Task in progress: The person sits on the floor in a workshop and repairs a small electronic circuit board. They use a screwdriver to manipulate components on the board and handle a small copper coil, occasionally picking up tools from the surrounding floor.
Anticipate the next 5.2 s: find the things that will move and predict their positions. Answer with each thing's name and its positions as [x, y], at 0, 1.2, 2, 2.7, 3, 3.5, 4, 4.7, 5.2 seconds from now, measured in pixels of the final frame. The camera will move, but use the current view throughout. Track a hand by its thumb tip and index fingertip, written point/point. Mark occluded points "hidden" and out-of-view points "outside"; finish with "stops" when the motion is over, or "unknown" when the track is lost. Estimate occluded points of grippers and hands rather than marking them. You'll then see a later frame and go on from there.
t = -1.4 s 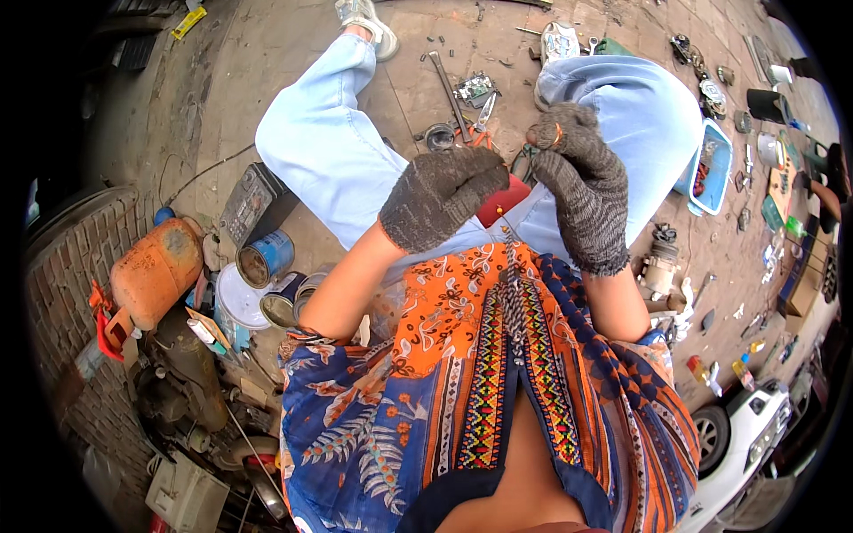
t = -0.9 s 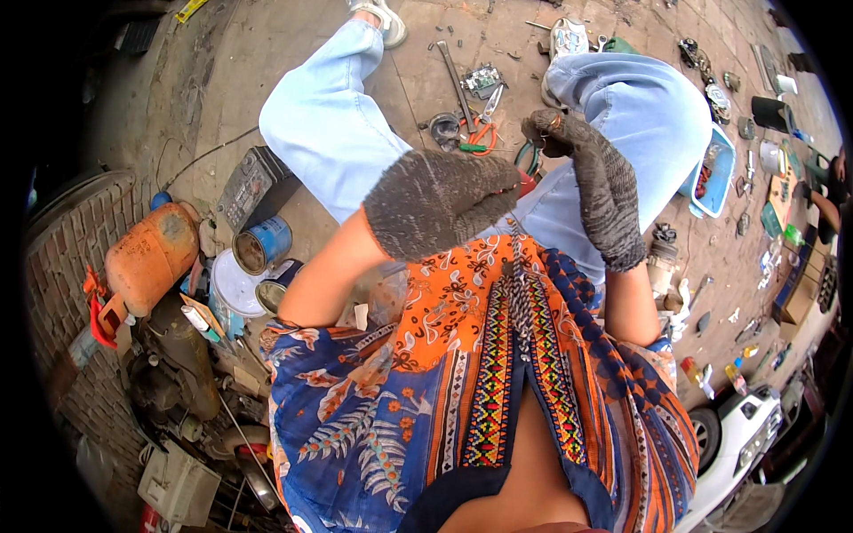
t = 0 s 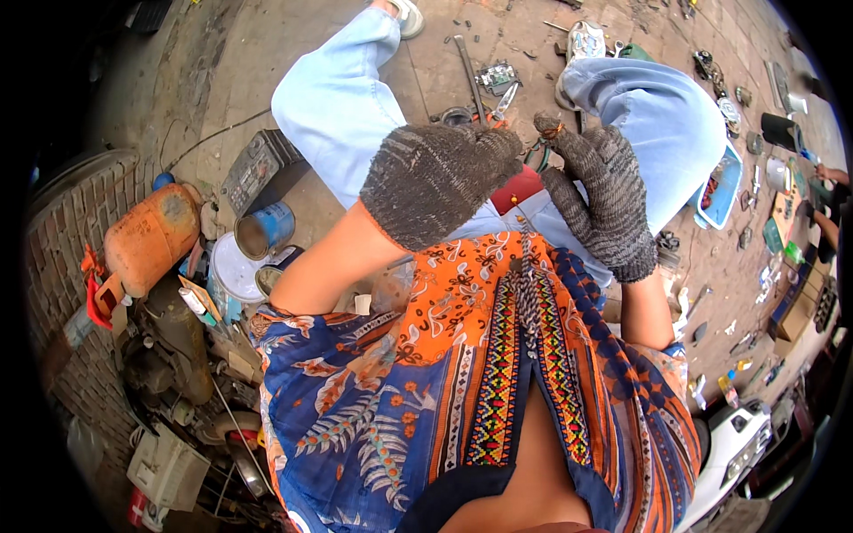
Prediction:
small copper wire coil: [550, 131] [566, 189] [529, 199] [535, 207] [538, 202] [523, 204] [535, 205] [552, 206] [547, 207]
left hand: [487, 176]/[514, 154] [509, 187]/[535, 169] [525, 228]/[549, 172] [535, 234]/[552, 185] [542, 227]/[543, 187] [530, 216]/[533, 182] [526, 207]/[547, 147] [508, 221]/[531, 191] [500, 235]/[531, 206]
right hand: [554, 177]/[550, 133] [580, 196]/[568, 172] [552, 225]/[528, 200] [553, 222]/[533, 203] [555, 217]/[538, 208] [556, 221]/[542, 203] [529, 210]/[544, 191] [548, 227]/[542, 193] [552, 243]/[528, 219]

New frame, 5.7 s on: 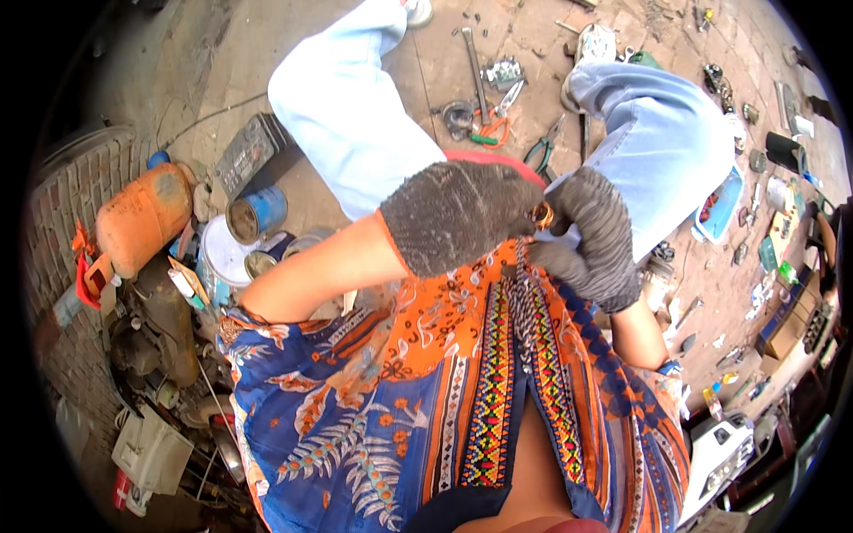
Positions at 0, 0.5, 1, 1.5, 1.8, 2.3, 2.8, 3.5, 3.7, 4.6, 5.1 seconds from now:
small copper wire coil: [541, 215] [545, 262] [529, 200] [542, 149] [508, 91] [458, 12] [526, 50] [536, 30] [547, 19] [550, 20] [561, 20]
hammer with dark handle: [582, 135] [582, 135] hidden hidden hidden [613, 138] [629, 133] [649, 126] [655, 117] [626, 16] [620, 9]
left hand: [513, 230]/[535, 205] [514, 260]/[525, 250] [495, 203]/[513, 185] [524, 167]/[537, 134] [495, 104]/[502, 94] [458, 22]/[455, 29] [523, 55]/[518, 61] [532, 35]/[531, 40] [543, 24]/[538, 29] [542, 30]/[535, 34] [559, 32]/[555, 37]
right hand: [533, 247]/[551, 212] [525, 286]/[546, 245] [511, 231]/[527, 206] [547, 170]/[553, 151] [575, 157]/[588, 130] [612, 156]/[618, 154] [587, 156]/[594, 152] [643, 141]/[656, 134] [648, 138]/[648, 146] [663, 74]/[673, 70] [659, 58]/[674, 61]

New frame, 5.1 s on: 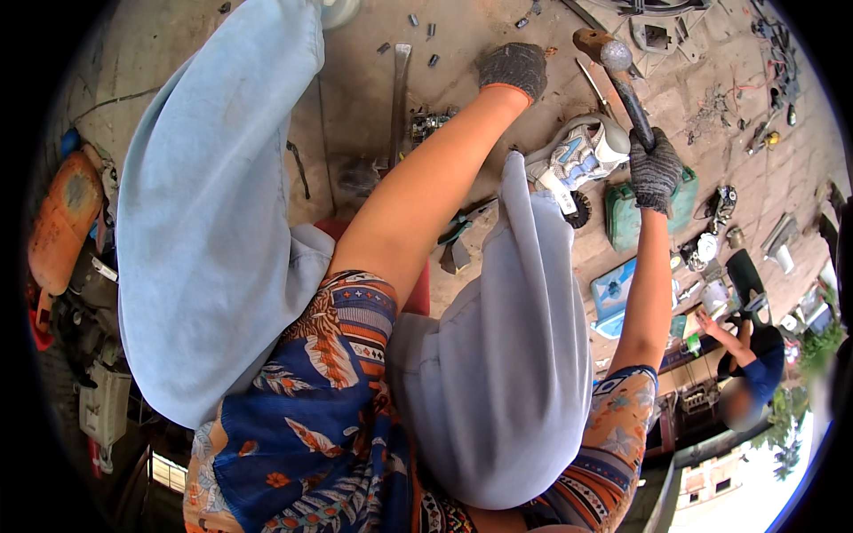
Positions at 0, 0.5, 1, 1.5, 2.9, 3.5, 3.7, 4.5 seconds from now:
small copper wire coil: [549, 52] [550, 60] hidden hidden hidden hidden [536, 67] [554, 83]
hammer with dark handle: [624, 85] [603, 98] [602, 97] [604, 92] [604, 86] [614, 92] [594, 97] [599, 106]
left hand: [541, 67]/[533, 66] [541, 68]/[533, 66] [535, 67]/[525, 65] [537, 60]/[535, 66] [534, 70]/[523, 65] [530, 74]/[520, 76] [531, 72]/[519, 76] [546, 98]/[540, 83]
right hand: [633, 134]/[646, 138] [627, 135]/[640, 128] [625, 134]/[635, 125] [621, 126]/[630, 121] [621, 126]/[633, 123] [624, 130]/[638, 128] [622, 131]/[635, 126] [618, 153]/[623, 148]

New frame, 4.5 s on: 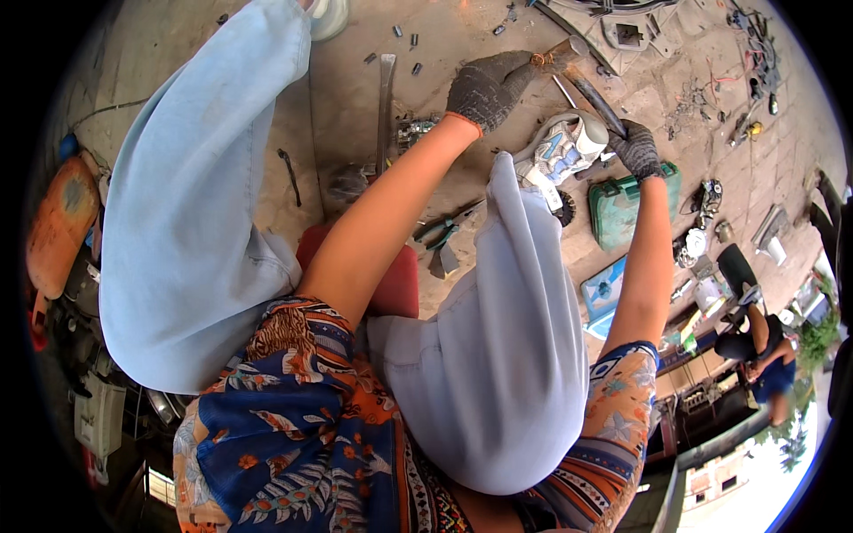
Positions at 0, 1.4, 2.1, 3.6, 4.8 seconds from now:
small copper wire coil: [540, 60] outside outside outside [543, 515]
hammer with dark handle: [586, 88] [609, 143] stops
left hand: [531, 74]/[526, 60] outside [439, 526]/outside outside/[461, 530] [451, 502]/[473, 518]
right hand: [606, 135]/[611, 130] outside/[534, 526] outside/[497, 531] outside/[494, 529] [554, 491]/[568, 487]

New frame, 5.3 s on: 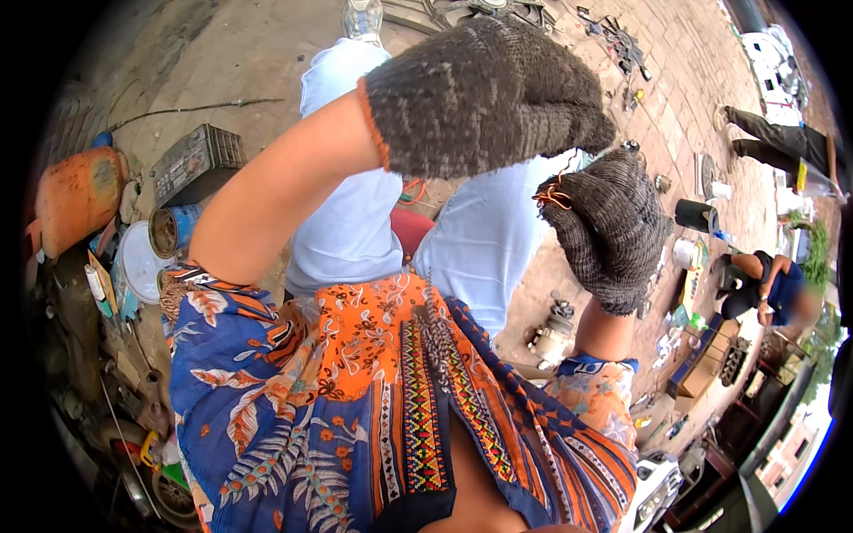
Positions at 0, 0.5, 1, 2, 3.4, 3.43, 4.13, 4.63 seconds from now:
small copper wire coil: [554, 196] [594, 186] [605, 164] hidden [553, 244] [553, 246] [537, 229] [555, 205]
left hand: [554, 139]/[589, 129] [568, 157]/[573, 143] [569, 192]/[567, 193] [506, 279]/[531, 254] [530, 267]/[575, 223] [531, 267]/[572, 223] [540, 258]/[548, 202] [532, 229]/[569, 166]
right hand: [538, 211]/[551, 183] [572, 193]/[586, 174] [589, 176]/[605, 170] [516, 251]/[494, 225] [546, 270]/[557, 219] [545, 273]/[558, 223] [552, 264]/[568, 238] [558, 242]/[568, 194]

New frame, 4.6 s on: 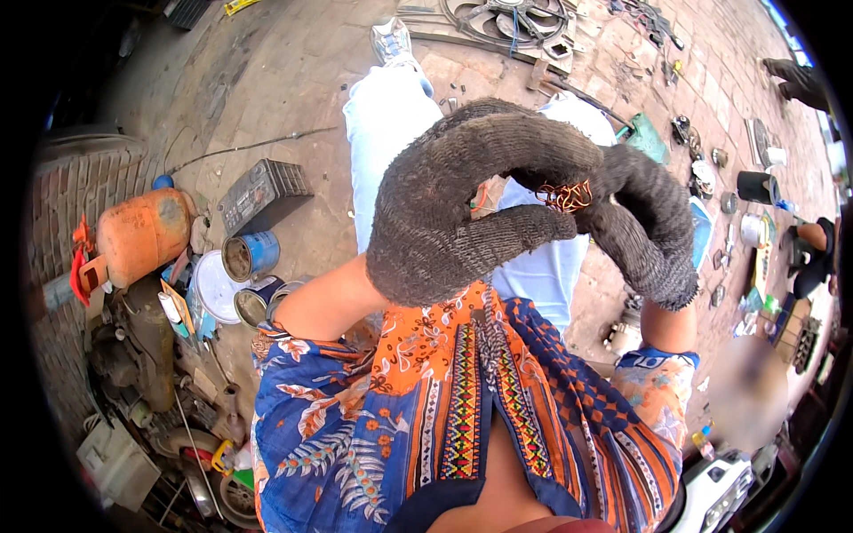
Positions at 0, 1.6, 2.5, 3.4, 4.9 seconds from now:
green circuit board assembly: [475, 137] [475, 137] [475, 137] [475, 137] [510, 127]
left hand: [547, 222]/[567, 156] [419, 142]/[417, 108] [389, 148]/[382, 123] [456, 154]/[440, 141] [522, 164]/[476, 86]
right hand: [579, 232]/[581, 183] [677, 277]/[669, 277] [672, 275]/[659, 274] [634, 129]/[610, 118] [550, 146]/[554, 125]

